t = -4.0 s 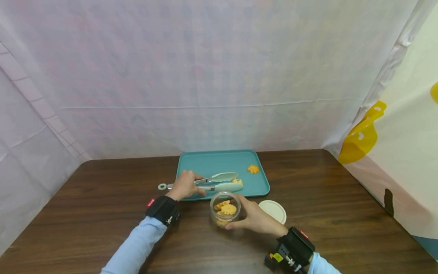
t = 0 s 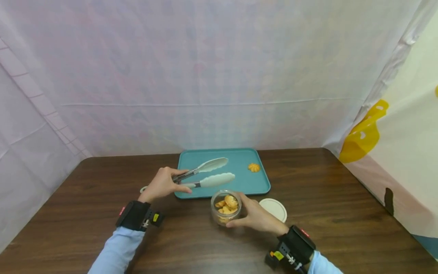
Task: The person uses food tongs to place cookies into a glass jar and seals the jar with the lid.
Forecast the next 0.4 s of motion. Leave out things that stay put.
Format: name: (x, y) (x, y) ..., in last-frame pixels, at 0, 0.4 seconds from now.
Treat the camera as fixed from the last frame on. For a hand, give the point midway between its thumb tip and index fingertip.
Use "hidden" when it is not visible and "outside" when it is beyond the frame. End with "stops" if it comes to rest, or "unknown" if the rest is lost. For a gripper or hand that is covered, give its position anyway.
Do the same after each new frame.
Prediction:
metal tongs with pale green tips: (190, 179) (202, 175)
left hand: (190, 181) (204, 175)

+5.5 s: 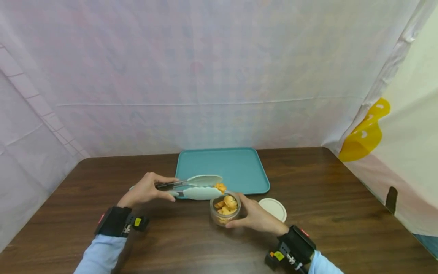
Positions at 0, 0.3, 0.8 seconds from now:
golden swirl cookie: (220, 187) (221, 197) (222, 198)

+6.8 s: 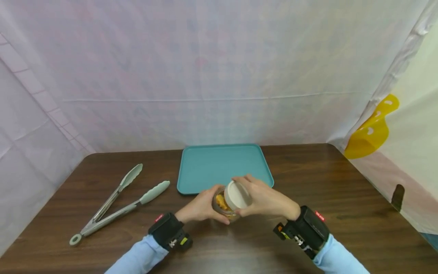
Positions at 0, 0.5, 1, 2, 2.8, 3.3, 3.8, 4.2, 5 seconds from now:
round white jar lid: (237, 196) (227, 198) stops
right hand: (232, 194) (221, 200) (221, 200) (221, 194) stops

